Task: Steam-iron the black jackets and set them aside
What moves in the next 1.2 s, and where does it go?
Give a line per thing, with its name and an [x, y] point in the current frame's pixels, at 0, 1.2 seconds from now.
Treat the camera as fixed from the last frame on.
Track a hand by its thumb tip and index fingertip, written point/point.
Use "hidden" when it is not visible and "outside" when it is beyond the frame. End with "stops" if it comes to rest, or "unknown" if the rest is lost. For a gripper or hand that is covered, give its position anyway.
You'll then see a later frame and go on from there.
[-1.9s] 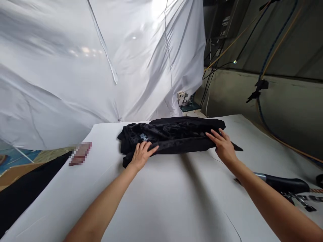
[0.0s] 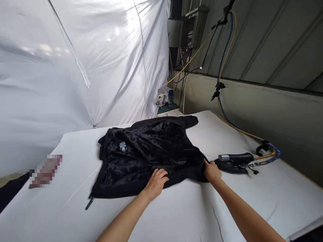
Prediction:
left hand: [165, 181]/[171, 178] [208, 176]/[205, 162]
right hand: [209, 166]/[203, 158] [216, 172]/[208, 165]

